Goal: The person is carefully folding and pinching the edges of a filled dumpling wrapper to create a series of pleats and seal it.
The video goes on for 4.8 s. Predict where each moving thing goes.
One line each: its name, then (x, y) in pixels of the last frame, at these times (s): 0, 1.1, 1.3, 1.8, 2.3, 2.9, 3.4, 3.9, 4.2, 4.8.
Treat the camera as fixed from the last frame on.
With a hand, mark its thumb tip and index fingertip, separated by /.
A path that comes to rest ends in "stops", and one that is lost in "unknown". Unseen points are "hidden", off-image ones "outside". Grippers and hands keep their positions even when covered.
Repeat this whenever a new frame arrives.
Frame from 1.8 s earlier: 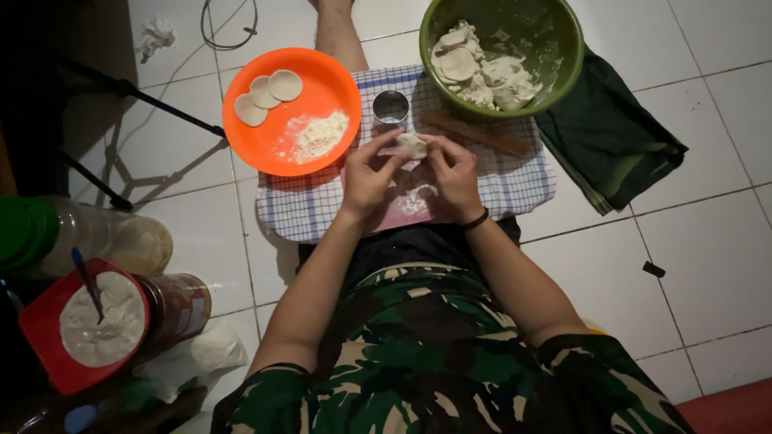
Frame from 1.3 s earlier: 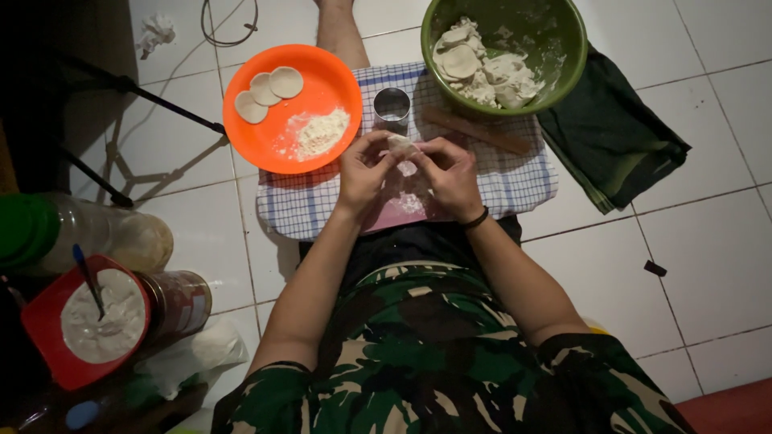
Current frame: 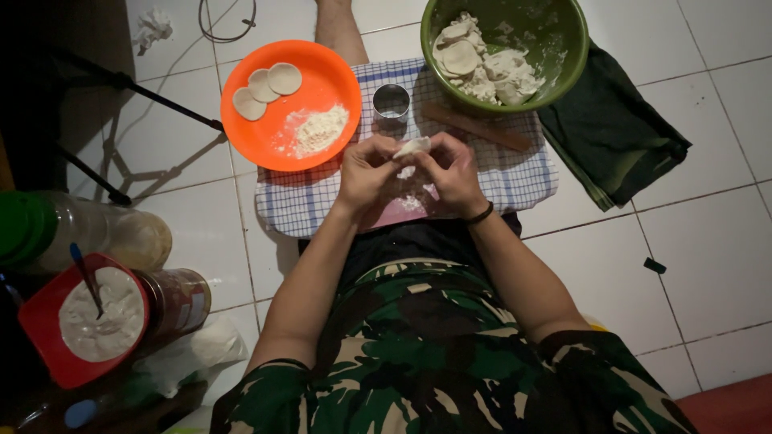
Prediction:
left hand: (418, 156)/(404, 152) (403, 137)/(405, 134) (414, 146)/(407, 134) (398, 136)/(393, 130) (402, 140)/(395, 132) (395, 133)/(395, 125) (406, 147)/(403, 133) (413, 155)/(401, 153) (414, 154)/(409, 143) (398, 130)/(398, 129)
right hand: (411, 155)/(415, 150) (404, 155)/(409, 137) (407, 163)/(406, 144) (404, 156)/(412, 127) (405, 152)/(406, 140) (397, 158)/(405, 124) (414, 146)/(415, 136) (406, 159)/(406, 147) (415, 160)/(407, 146) (397, 161)/(404, 138)

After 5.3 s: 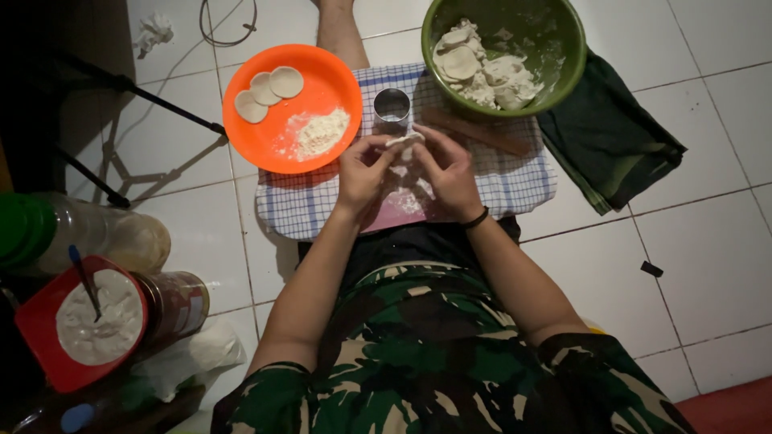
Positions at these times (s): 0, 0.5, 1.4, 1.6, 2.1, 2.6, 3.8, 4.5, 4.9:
left hand: (403, 146)/(398, 139) (414, 156)/(405, 137) (405, 144)/(398, 134) (401, 145)/(395, 135) (411, 150)/(397, 123) (394, 143)/(392, 132) (413, 157)/(406, 133) (394, 140)/(390, 120) (412, 148)/(406, 141)
right hand: (412, 148)/(413, 127) (412, 157)/(413, 143) (411, 154)/(415, 135) (399, 159)/(404, 142) (399, 161)/(405, 140) (402, 166)/(405, 147) (401, 167)/(400, 143) (404, 156)/(411, 138) (411, 147)/(413, 140)

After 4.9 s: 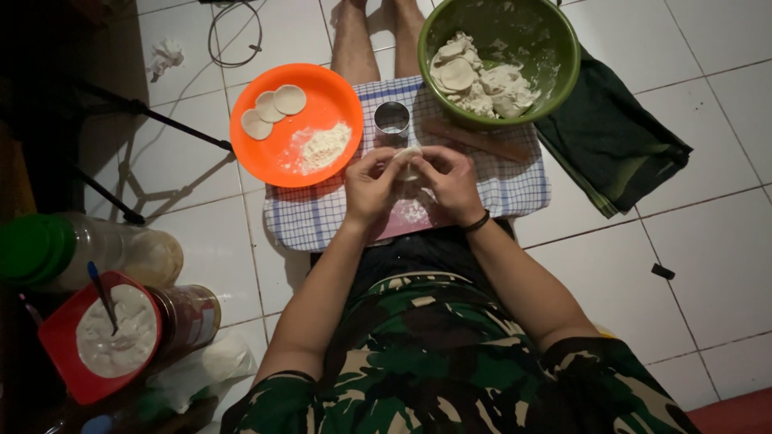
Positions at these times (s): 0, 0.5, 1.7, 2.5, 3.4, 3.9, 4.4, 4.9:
left hand: (413, 160)/(407, 154) (396, 149)/(396, 145) (403, 154)/(400, 147) (398, 153)/(404, 142) (406, 161)/(400, 147) (410, 162)/(408, 159) (403, 157)/(399, 147) (401, 156)/(396, 136)
right hand: (412, 159)/(414, 153) (399, 176)/(404, 156) (407, 164)/(413, 150) (400, 177)/(409, 139) (418, 156)/(444, 120) (410, 163)/(416, 162) (410, 163)/(414, 151) (416, 156)/(417, 150)

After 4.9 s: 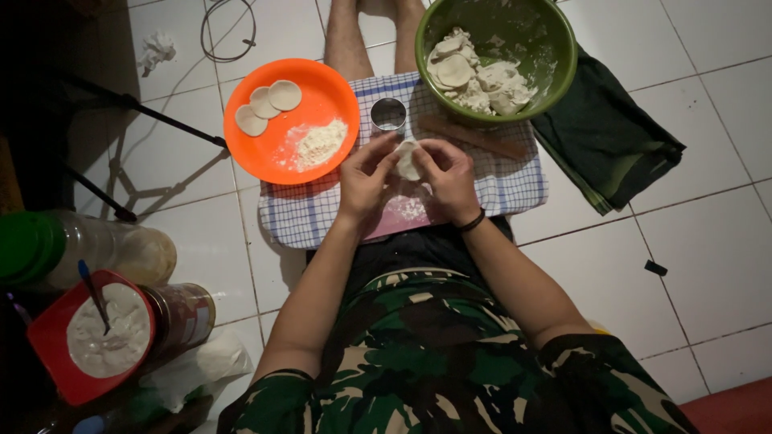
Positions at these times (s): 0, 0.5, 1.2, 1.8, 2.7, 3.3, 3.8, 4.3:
round white dumpling wrapper: (409, 160) (402, 160) (404, 169) (400, 157) (406, 153) (404, 161) (394, 153) (404, 166)
left hand: (397, 150)/(392, 130) (405, 154)/(400, 133) (405, 153)/(404, 145) (395, 144)/(392, 133) (397, 148)/(388, 141) (403, 149)/(401, 141) (399, 150)/(388, 136) (409, 159)/(405, 144)
right hand: (412, 151)/(413, 144) (409, 154)/(410, 149) (405, 158)/(403, 154) (405, 155)/(407, 141) (414, 153)/(416, 133) (405, 156)/(403, 141) (397, 166)/(395, 148) (408, 160)/(405, 152)

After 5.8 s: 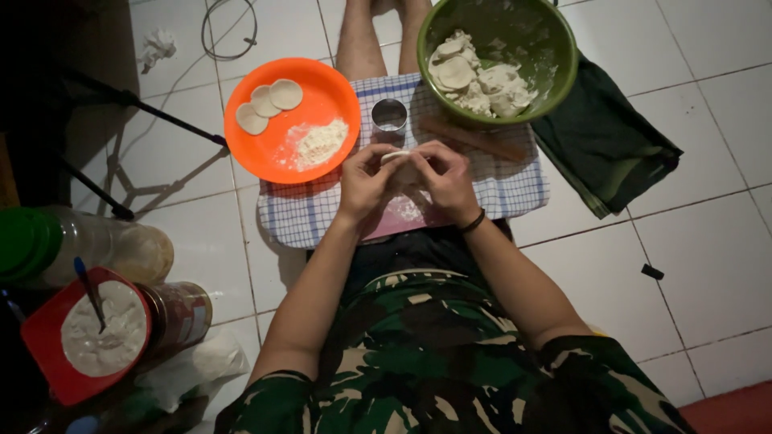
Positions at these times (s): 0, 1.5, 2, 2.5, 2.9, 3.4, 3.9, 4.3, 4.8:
left hand: (408, 161)/(401, 150) (409, 153)/(412, 156) (400, 152)/(394, 139) (398, 149)/(397, 149) (398, 148)/(394, 143) (390, 145)/(387, 140) (402, 150)/(394, 149) (412, 153)/(405, 145) (405, 150)/(404, 149)
right hand: (409, 156)/(407, 157) (410, 156)/(408, 156) (406, 166)/(410, 135) (399, 169)/(406, 141) (408, 162)/(409, 153) (396, 170)/(404, 140) (402, 166)/(407, 142) (411, 152)/(410, 145) (411, 154)/(411, 152)

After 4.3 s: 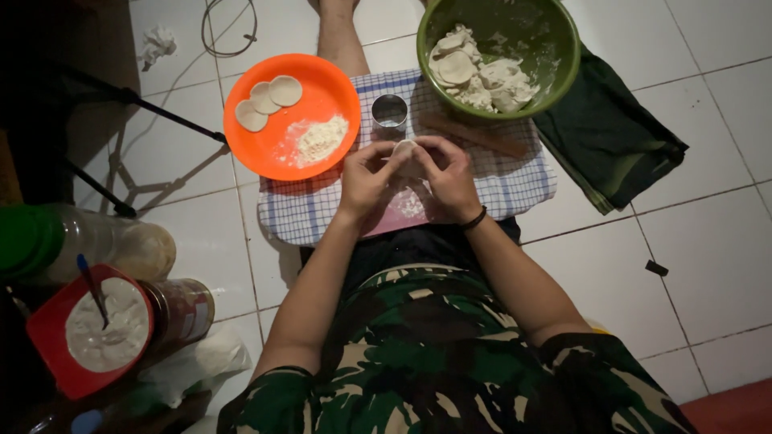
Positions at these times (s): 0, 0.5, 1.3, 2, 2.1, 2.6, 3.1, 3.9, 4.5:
round white dumpling wrapper: (405, 157) (408, 165) (410, 177) (402, 159) (403, 164) (408, 153) (411, 166) stops
left hand: (411, 151)/(405, 144) (405, 149)/(404, 147) (406, 155)/(404, 151) (415, 158)/(406, 147) (412, 159)/(403, 150) (400, 152)/(391, 135) (406, 156)/(397, 136) (407, 155)/(401, 148) (410, 163)/(405, 146)
right hand: (410, 151)/(410, 144) (411, 153)/(411, 150) (408, 160)/(408, 159) (412, 156)/(413, 152) (411, 160)/(412, 154) (419, 153)/(420, 135) (414, 159)/(416, 156) (422, 151)/(422, 146) (421, 151)/(421, 147)

